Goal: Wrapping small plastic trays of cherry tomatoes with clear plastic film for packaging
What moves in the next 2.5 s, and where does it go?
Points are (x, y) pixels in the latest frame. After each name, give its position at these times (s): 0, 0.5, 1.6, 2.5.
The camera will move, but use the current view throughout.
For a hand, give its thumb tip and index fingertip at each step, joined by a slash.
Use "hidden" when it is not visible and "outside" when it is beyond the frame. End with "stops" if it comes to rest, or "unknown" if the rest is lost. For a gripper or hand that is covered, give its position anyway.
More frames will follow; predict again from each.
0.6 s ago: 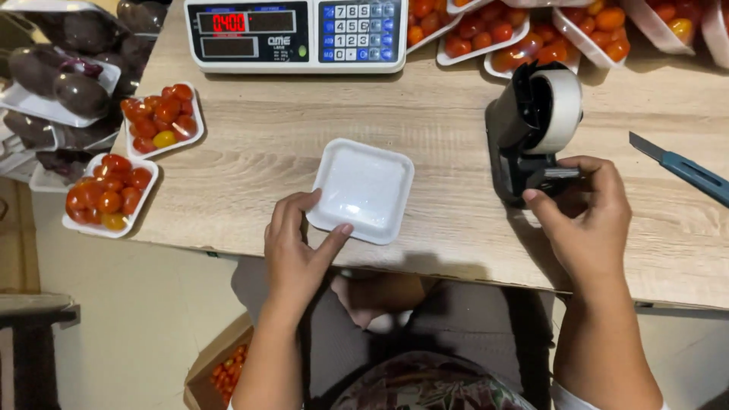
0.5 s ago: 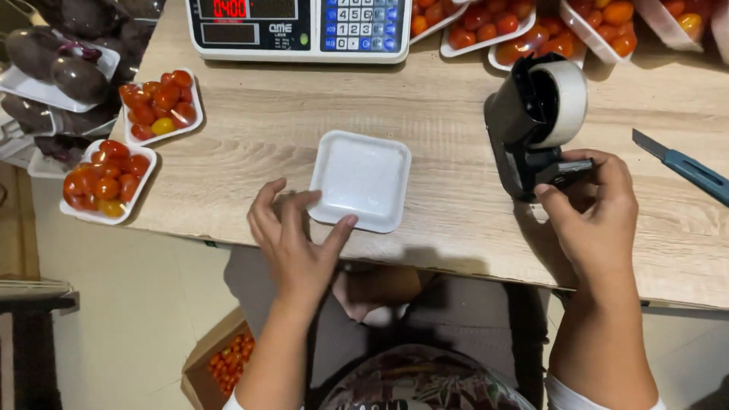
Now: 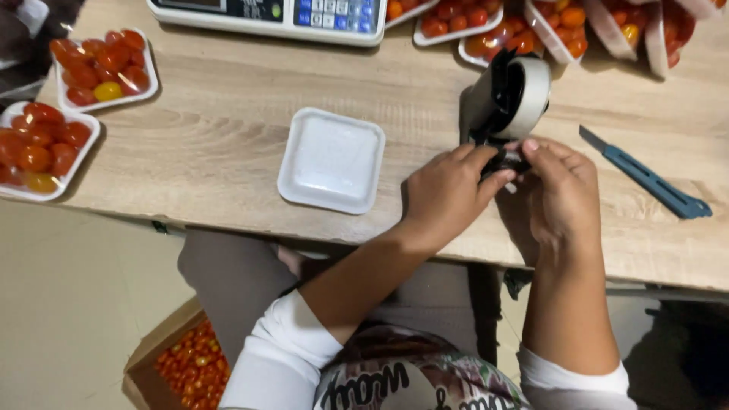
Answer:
black tape dispenser: (503, 114) (488, 114) (489, 119) (491, 128)
strip of clear tape: hidden hidden (508, 221) (434, 230)
left hand: (510, 176)/(494, 154) (507, 181)/(490, 161) (518, 178)/(517, 191) (386, 242)/(404, 212)
right hand: (523, 145)/(515, 148) (552, 164)/(545, 170) (519, 261)/(502, 263) (475, 240)/(478, 259)

